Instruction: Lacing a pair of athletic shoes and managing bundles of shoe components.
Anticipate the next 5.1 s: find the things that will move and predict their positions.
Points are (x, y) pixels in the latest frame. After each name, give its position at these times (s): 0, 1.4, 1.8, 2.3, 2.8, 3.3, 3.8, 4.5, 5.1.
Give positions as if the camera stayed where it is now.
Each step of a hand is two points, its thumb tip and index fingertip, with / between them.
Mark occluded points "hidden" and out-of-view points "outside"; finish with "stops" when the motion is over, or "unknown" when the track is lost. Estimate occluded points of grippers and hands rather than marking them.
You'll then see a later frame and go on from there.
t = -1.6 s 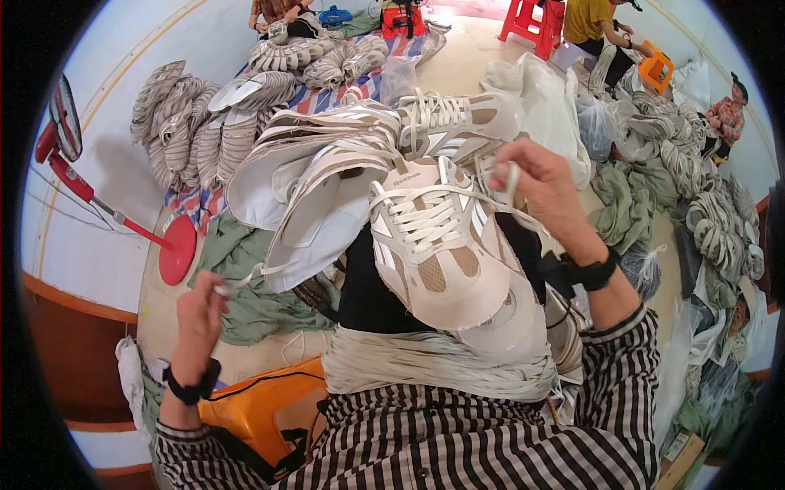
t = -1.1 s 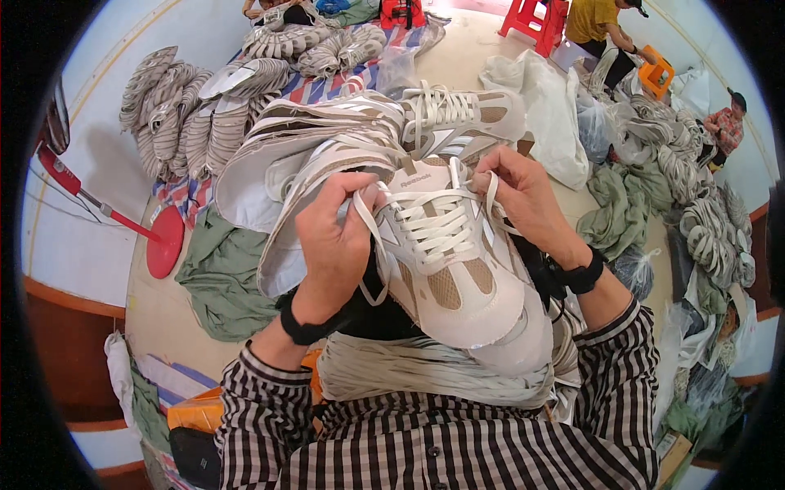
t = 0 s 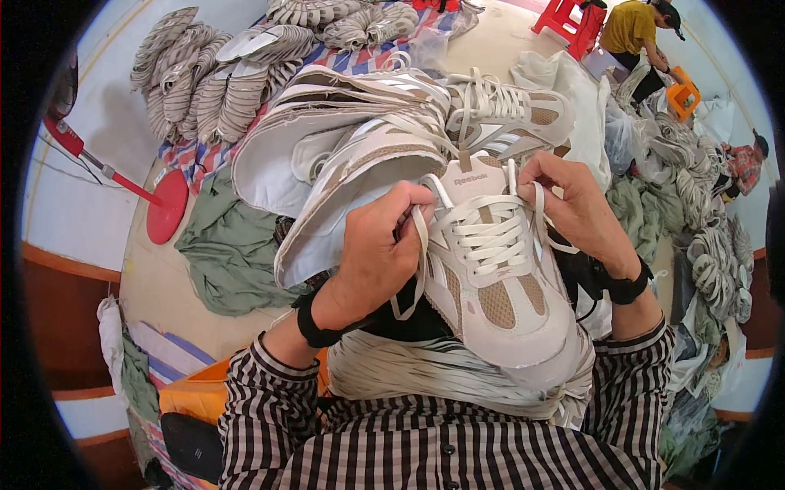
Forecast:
beige laced sneaker upper: (491, 261) (472, 262) (469, 264) (469, 273) (472, 269) (517, 214) (517, 214) (495, 265) (487, 263)
white flat shoelace: (486, 230) (460, 234) (460, 228) (450, 241) (449, 232) (475, 331) (498, 254) (482, 211) (479, 217)
left hand: (425, 208)/(425, 205) (422, 214)/(436, 202) (404, 227)/(412, 213) (417, 217)/(405, 210) (427, 212)/(424, 207) (496, 451)/(523, 447) (639, 480)/(662, 459) (448, 201)/(445, 190) (423, 205)/(411, 203)
right hand: (532, 188)/(531, 183) (504, 212)/(486, 197) (491, 202)/(481, 197) (473, 208)/(473, 204) (475, 192)/(468, 187) (303, 291)/(285, 281) (534, 149)/(525, 142) (543, 170)/(547, 163) (550, 185)/(548, 187)

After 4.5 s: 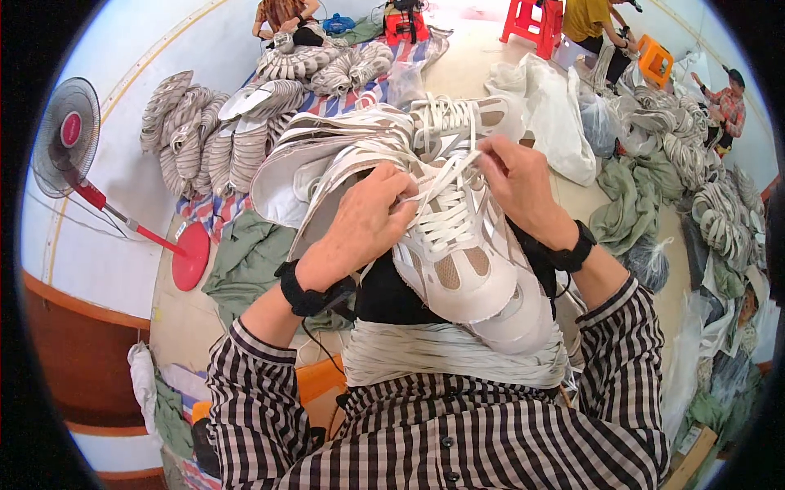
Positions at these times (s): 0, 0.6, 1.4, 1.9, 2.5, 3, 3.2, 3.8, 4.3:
white flat shoelace: (444, 206) (440, 210) (438, 218) (442, 220) (442, 219) (441, 225) (443, 223) (426, 215) (427, 212)
left hand: (409, 201)/(406, 193) (388, 205)/(379, 207) (345, 241)/(343, 220) (403, 214)/(396, 215) (398, 206)/(399, 199) (383, 234)/(378, 213) (380, 234)/(379, 229) (322, 261)/(321, 240) (264, 291)/(267, 284)
right hand: (483, 159)/(485, 153) (491, 169)/(491, 172) (482, 179)/(478, 173) (452, 172)/(454, 167) (511, 122)/(509, 120) (506, 166)/(500, 158) (526, 166)/(520, 158) (559, 164)/(557, 163) (590, 175)/(583, 168)

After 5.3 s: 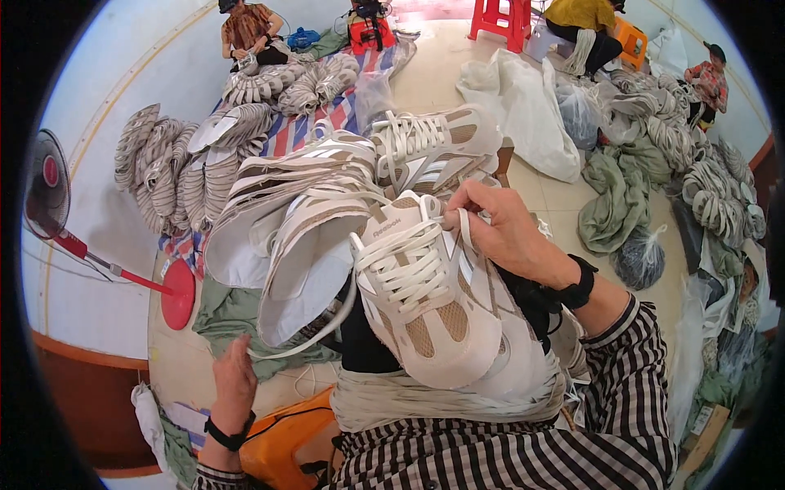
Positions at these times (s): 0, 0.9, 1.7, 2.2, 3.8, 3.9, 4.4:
beige laced sneaker upper: (423, 292) (424, 294) (419, 295) (412, 298) (426, 307) (425, 309) (426, 291)
white flat shoelace: (407, 261) (421, 267) (438, 262) (439, 264) (405, 280) (405, 283) (424, 257)
left hand: (243, 355)/(247, 344) (353, 261)/(358, 255) (363, 264)/(367, 251) (363, 257)/(366, 238) (352, 260)/(354, 273) (352, 262)/(352, 272) (353, 271)/(356, 266)
right hand: (458, 214)/(458, 210) (450, 212)/(448, 209) (454, 211)/(463, 211) (453, 212)/(464, 212) (379, 252)/(370, 245) (378, 255)/(371, 247) (524, 134)/(522, 130)

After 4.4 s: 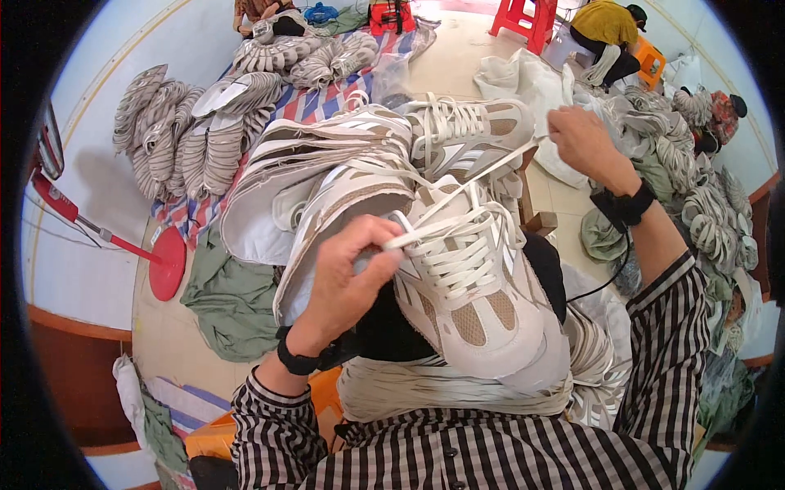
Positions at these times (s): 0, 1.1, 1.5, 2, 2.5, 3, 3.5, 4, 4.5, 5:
beige laced sneaker upper: (466, 279) (463, 283) (467, 281) (449, 284) (442, 277) (444, 278) (445, 274) (441, 276) (454, 277) (452, 273)
left hand: (390, 253)/(394, 248) (403, 248)/(404, 241) (407, 208)/(422, 196) (436, 202)/(432, 193) (436, 202)/(441, 201) (445, 208)/(444, 213) (453, 203)/(455, 207) (434, 202)/(431, 201) (269, 247)/(267, 248) (243, 296)/(243, 300)
right hand: (556, 137)/(553, 133) (461, 195)/(463, 187) (493, 197)/(479, 190) (477, 204)/(473, 201) (469, 202)/(461, 196) (474, 206)/(468, 209) (474, 207)/(464, 208) (467, 203)/(459, 212) (487, 180)/(480, 204) (475, 195)/(478, 206)

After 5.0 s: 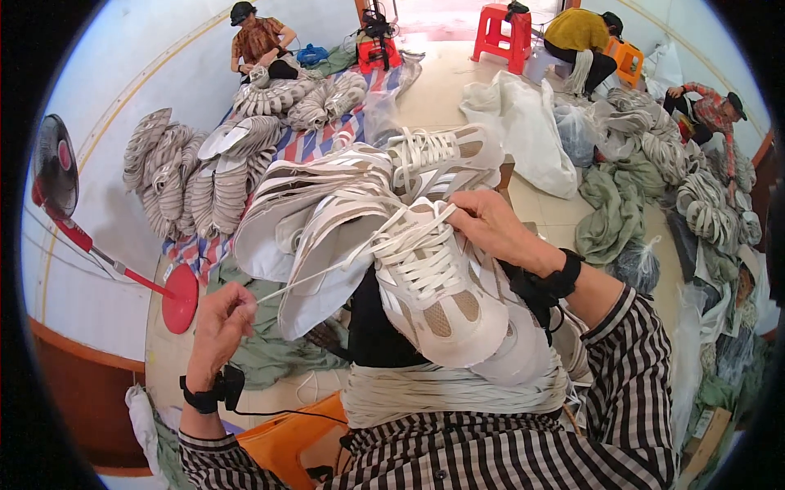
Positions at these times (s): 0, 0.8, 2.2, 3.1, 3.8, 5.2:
beige laced sneaker upper: (435, 282) (443, 268) (439, 290) (437, 282) (443, 256) (399, 288)
white flat shoelace: (417, 249) (423, 254) (423, 254) (423, 254) (410, 231) hidden
bundle of beige sneaker uppers: (356, 190) (365, 185) (389, 179) (381, 186) (373, 185) (401, 207)
beige unlaced sneaker upper: (518, 343) (518, 343) (518, 343) (518, 343) (518, 343) (481, 322)
left hand: (254, 309)/(253, 312) (313, 215)/(329, 183) (347, 192)/(364, 177) (344, 182)/(359, 167) (341, 178)/(353, 172) (402, 184)/(401, 175)
right hand: (448, 210)/(455, 221) (488, 227)/(472, 209) (489, 245)/(466, 212) (498, 257)/(479, 233) (467, 226)/(449, 186) (443, 255)/(432, 227)

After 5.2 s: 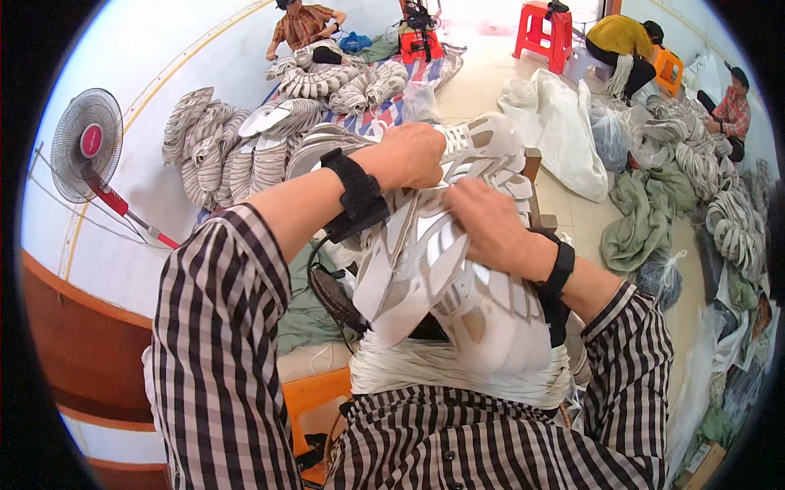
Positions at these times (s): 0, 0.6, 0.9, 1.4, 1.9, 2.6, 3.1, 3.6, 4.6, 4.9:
beige laced sneaker upper: (411, 263) (382, 263) (406, 270) (397, 307) (370, 263) (388, 286) (363, 242) (346, 234) stops
bundle of beige sneaker uppers: (423, 190) (414, 193) (418, 195) (405, 197) (411, 200) (416, 201) (394, 189) (390, 178) (395, 185) (407, 190)
beige unlaced sneaker upper: (478, 300) (428, 294) (460, 290) (453, 307) (440, 287) (457, 293) (484, 279) (476, 278) (463, 277) (461, 279)
left hand: (423, 167)/(423, 159) (428, 189)/(421, 183) (410, 207)/(404, 196) (429, 263)/(423, 211) (369, 204)/(386, 194) (411, 219)/(418, 206) (350, 182)/(353, 177) (332, 189)/(336, 183) (411, 243)/(405, 217) (404, 307)/(408, 277)
right hand: (455, 237)/(445, 208) (450, 240)/(438, 221) (441, 214)/(442, 203) (428, 236)/(444, 212) (433, 240)/(457, 216) (421, 223)/(439, 219) (465, 216)/(453, 211) (453, 206)/(440, 212) (460, 194)/(455, 197) (545, 215)/(539, 213)

